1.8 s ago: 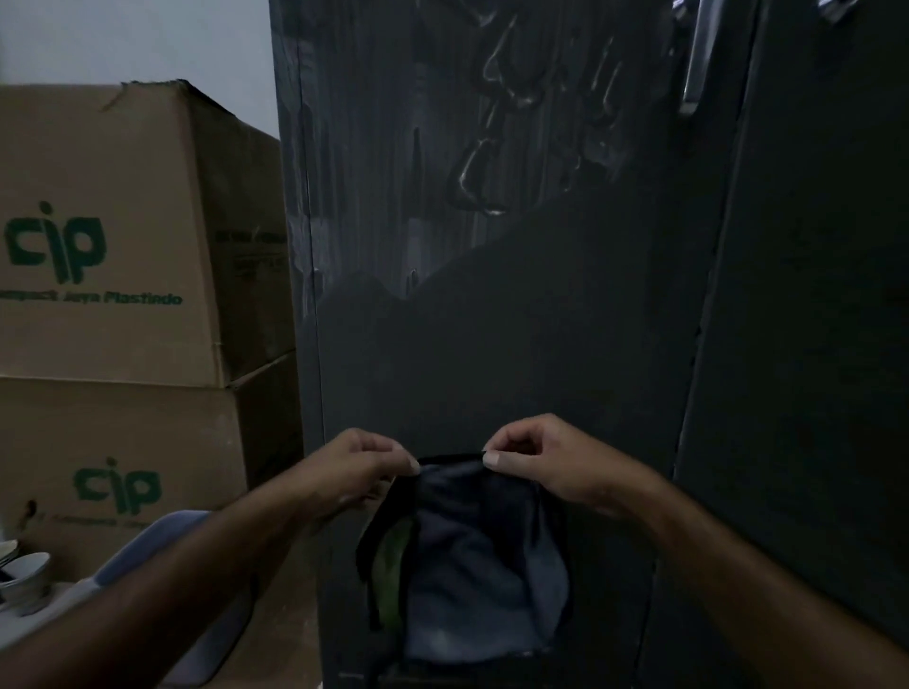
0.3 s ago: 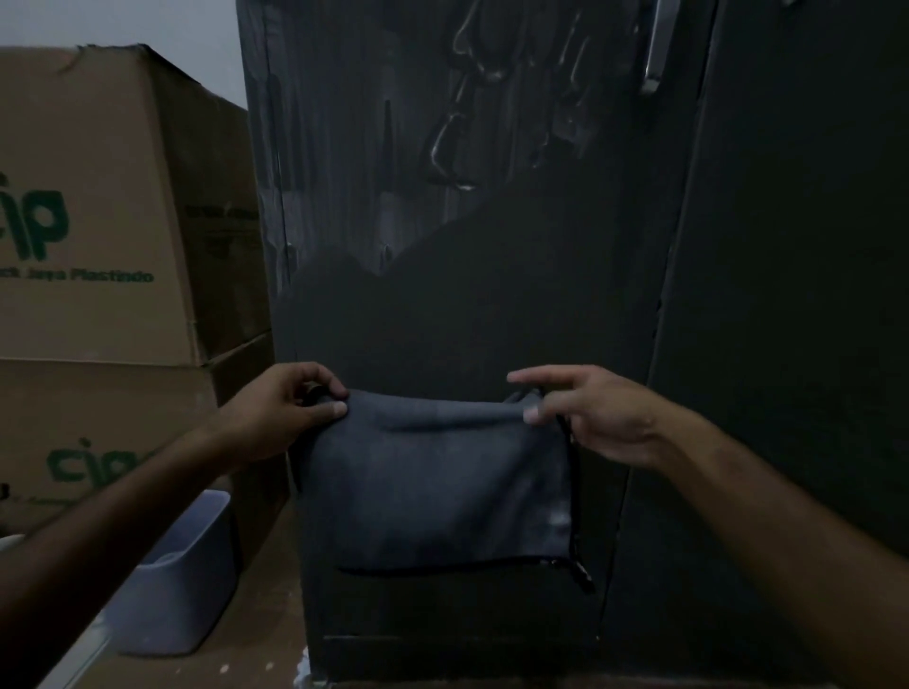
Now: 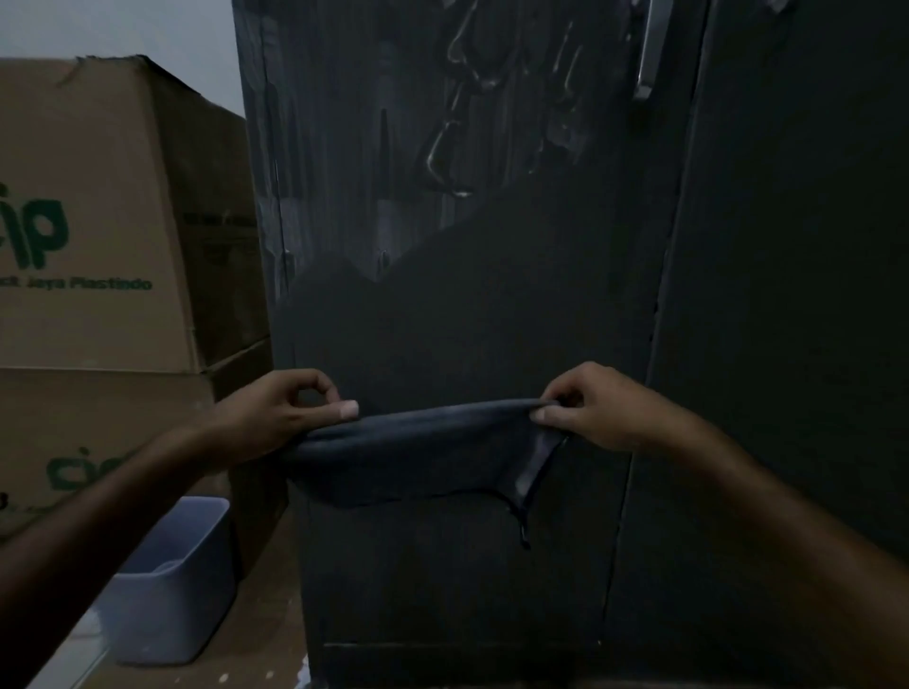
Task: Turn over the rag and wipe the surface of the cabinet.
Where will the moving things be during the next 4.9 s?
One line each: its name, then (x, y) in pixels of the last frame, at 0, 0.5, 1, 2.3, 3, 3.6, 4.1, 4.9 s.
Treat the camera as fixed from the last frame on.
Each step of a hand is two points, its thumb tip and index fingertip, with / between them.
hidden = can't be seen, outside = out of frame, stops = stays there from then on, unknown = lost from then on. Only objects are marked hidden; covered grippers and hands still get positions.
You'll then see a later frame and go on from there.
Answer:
gray and green rag: (426, 452) (448, 467) (424, 425) (269, 253) (395, 219) (418, 220) (391, 293) (480, 472)
left hand: (359, 396)/(347, 410) (405, 403)/(400, 431) (405, 424)/(409, 366) (183, 285)/(263, 288) (194, 246)/(271, 248) (228, 265)/(264, 256) (220, 315)/(274, 310) (330, 376)/(278, 350)
right hand: (531, 413)/(537, 424) (471, 370)/(480, 386) (422, 376)/(406, 353) (284, 275)/(255, 235) (413, 233)/(396, 186) (420, 236)/(435, 187) (401, 310)/(395, 273) (492, 476)/(471, 464)

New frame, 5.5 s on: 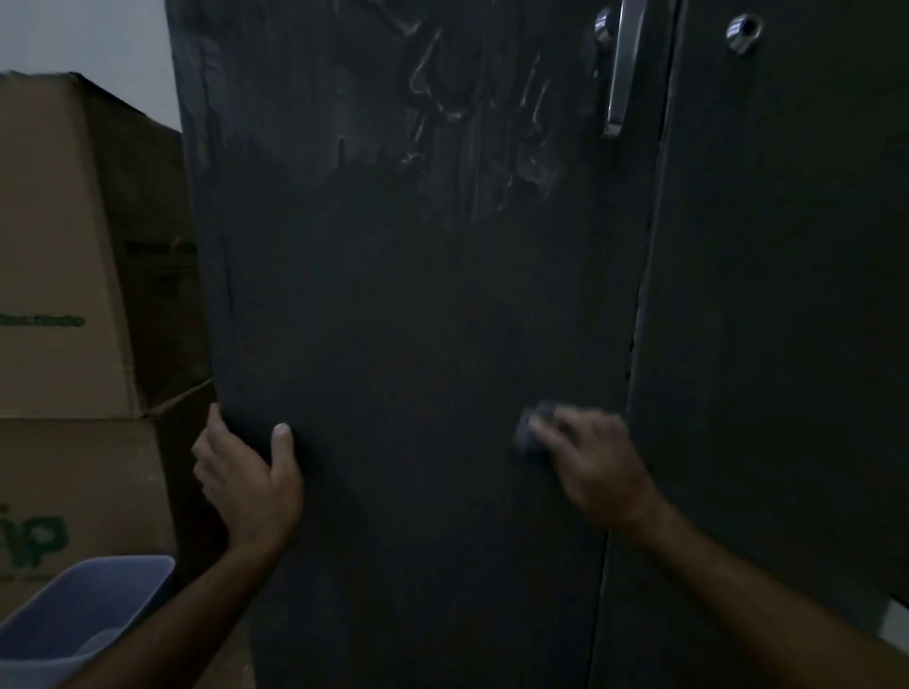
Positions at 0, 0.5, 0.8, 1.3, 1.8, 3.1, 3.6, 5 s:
gray and green rag: (537, 429) (437, 320) (480, 266) (507, 182) (409, 205) outside outside (317, 57)
left hand: (284, 426)/(215, 404) (255, 332)/(203, 306) (243, 257)/(201, 242) (262, 261)/(202, 243) (265, 264)/(213, 246) (156, 225)/(206, 227) (128, 211)/(199, 221) (155, 191)/(219, 217)
right hand: (552, 440)/(532, 411) (457, 330)/(437, 299) (505, 288)/(503, 241) (529, 202)/(522, 172) (435, 228)/(403, 190) outside outside (337, 96)/(313, 42)

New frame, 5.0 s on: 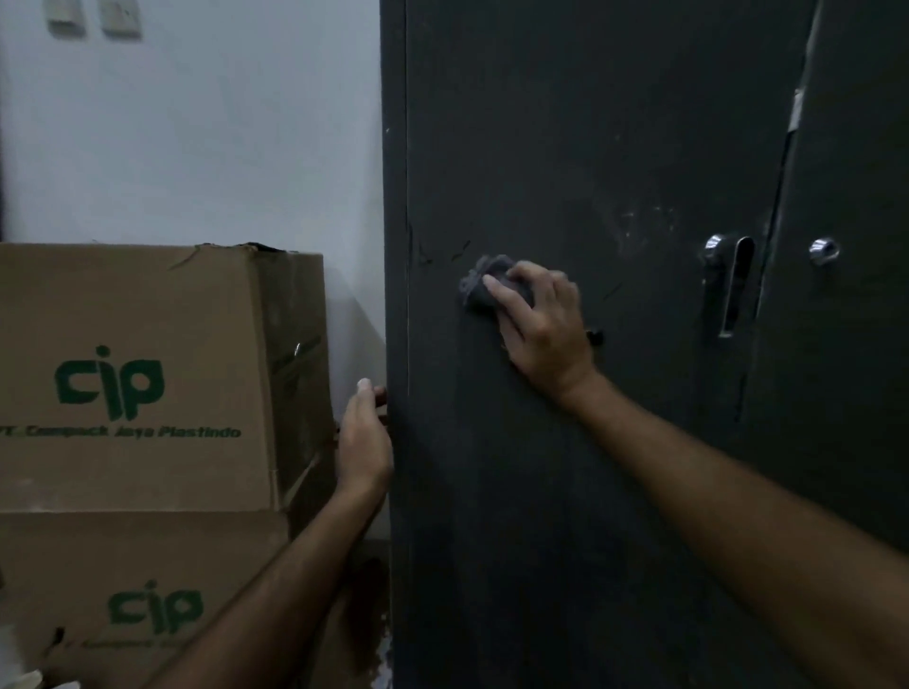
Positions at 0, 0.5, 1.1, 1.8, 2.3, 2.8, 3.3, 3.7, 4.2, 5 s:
gray and green rag: (490, 283) (601, 145) (687, 178) (744, 203) (745, 263) (753, 241) (733, 250) (560, 208) (385, 326) (586, 165)
left hand: (363, 384)/(396, 388) (472, 341)/(451, 288) (483, 310)/(466, 249) (482, 311)/(465, 248) (496, 304)/(474, 248) (634, 293)/(626, 247) (626, 287)/(628, 242) (537, 241)/(543, 224) (469, 244)/(498, 213) (527, 230)/(525, 217)
right hand: (502, 308)/(490, 275) (622, 167)/(619, 122) (692, 220)/(709, 182) (769, 210)/(766, 200) (766, 245)/(770, 239) (763, 258)/(770, 224) (740, 250)/(744, 226) (515, 234)/(531, 214) (395, 340)/(386, 319) (549, 201)/(572, 156)

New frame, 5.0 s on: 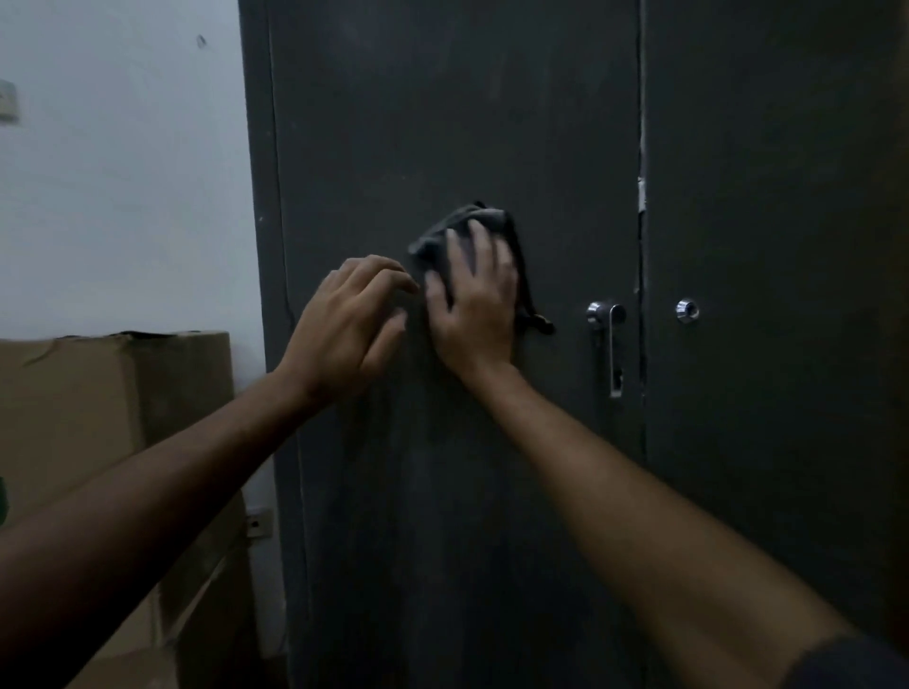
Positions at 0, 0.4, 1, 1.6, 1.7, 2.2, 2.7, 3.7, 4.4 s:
gray and green rag: (466, 244) (524, 441) (653, 315) (701, 280) (728, 322) (801, 230) (833, 174) (618, 214) (538, 96)
left hand: (405, 312)/(409, 297) (483, 354)/(487, 338) (605, 356)/(611, 310) (675, 350)/(660, 328) (680, 336)/(669, 315) (656, 276)/(666, 245) (653, 282)/(673, 230) (557, 141)/(562, 153) (413, 40)/(435, 62)
right hand: (435, 278)/(453, 236) (522, 479)/(509, 441) (626, 361)/(640, 316) (689, 303)/(716, 265) (703, 354)/(733, 313) (781, 247)/(814, 224) (805, 176)/(845, 174) (580, 199)/(636, 225) (519, 120)/(539, 82)

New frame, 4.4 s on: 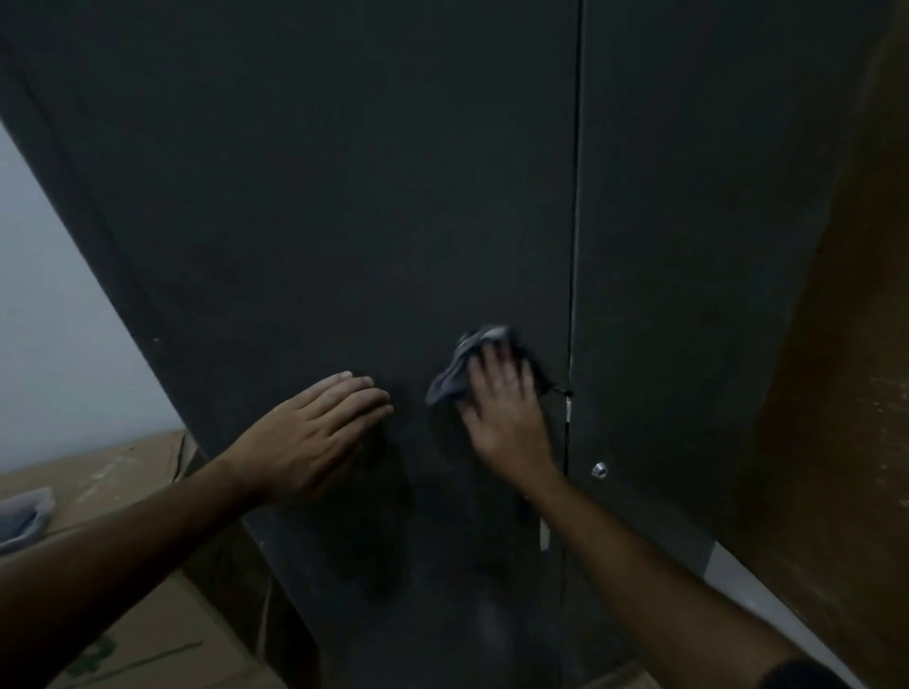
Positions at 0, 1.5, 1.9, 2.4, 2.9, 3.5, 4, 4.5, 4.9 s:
gray and green rag: (480, 362) (296, 400) (269, 500) (233, 288) (243, 169) (411, 128) (532, 84) (611, 21) (595, 9)
left hand: (365, 437)/(382, 400) (172, 407)/(196, 340) (170, 425)/(196, 351) (164, 334)/(118, 248) (210, 329)/(199, 250) (215, 335)/(194, 246) (372, 228)/(331, 123) (493, 139)/(465, 43) (484, 140)/(458, 38)
right hand: (464, 392)/(480, 347) (300, 441)/(252, 421) (286, 526)/(250, 522) (204, 365)/(152, 326) (258, 221)/(209, 162) (421, 182)/(389, 117) (523, 141)/(515, 74) (604, 86)/(608, 5) (588, 70)/outside

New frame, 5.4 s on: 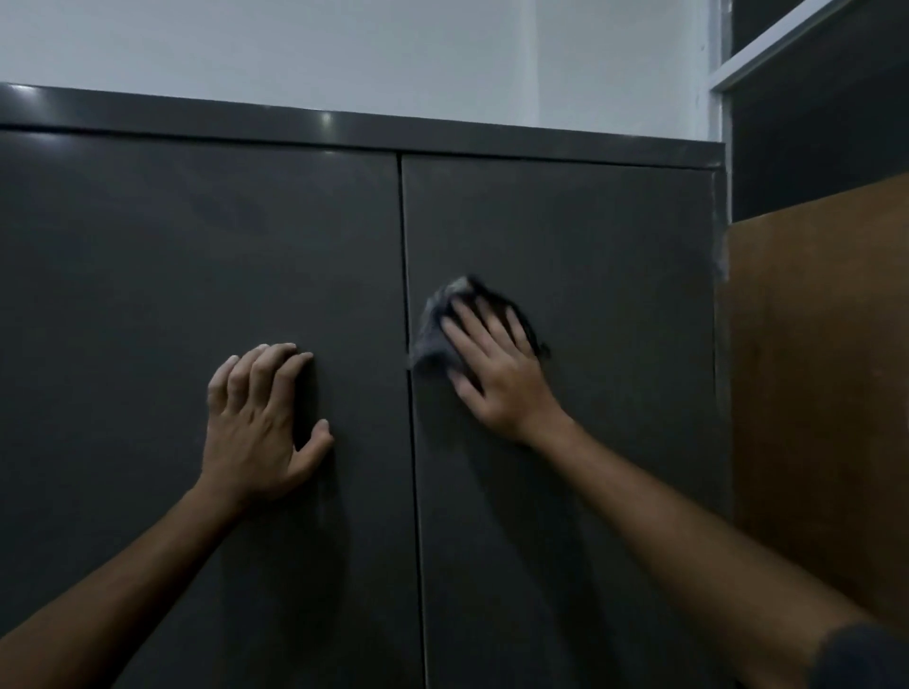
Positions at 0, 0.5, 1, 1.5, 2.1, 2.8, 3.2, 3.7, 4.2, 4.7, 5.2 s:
gray and green rag: (462, 321) (545, 274) (591, 157) (693, 162) (718, 368) (722, 290) (635, 146) (525, 151) (400, 217) (356, 167) (402, 136)
left hand: (326, 420)/(299, 355) (416, 394)/(401, 323) (411, 396)/(395, 323) (410, 397)/(394, 322) (410, 396)/(395, 324) (410, 394)/(392, 319) (411, 397)/(391, 320) (336, 384)/(322, 316) (225, 394)/(215, 330) (150, 404)/(139, 318) (78, 386)/(71, 285)
right hand: (457, 367)/(453, 314) (530, 314)/(539, 264) (559, 187)/(589, 148) (662, 168)/(696, 155) (680, 361)/(721, 363) (693, 283)/(735, 281) (595, 151)/(633, 130) (481, 167)/(515, 131) (364, 258)/(386, 207) (317, 202)/(345, 149) (355, 144)/(408, 113)

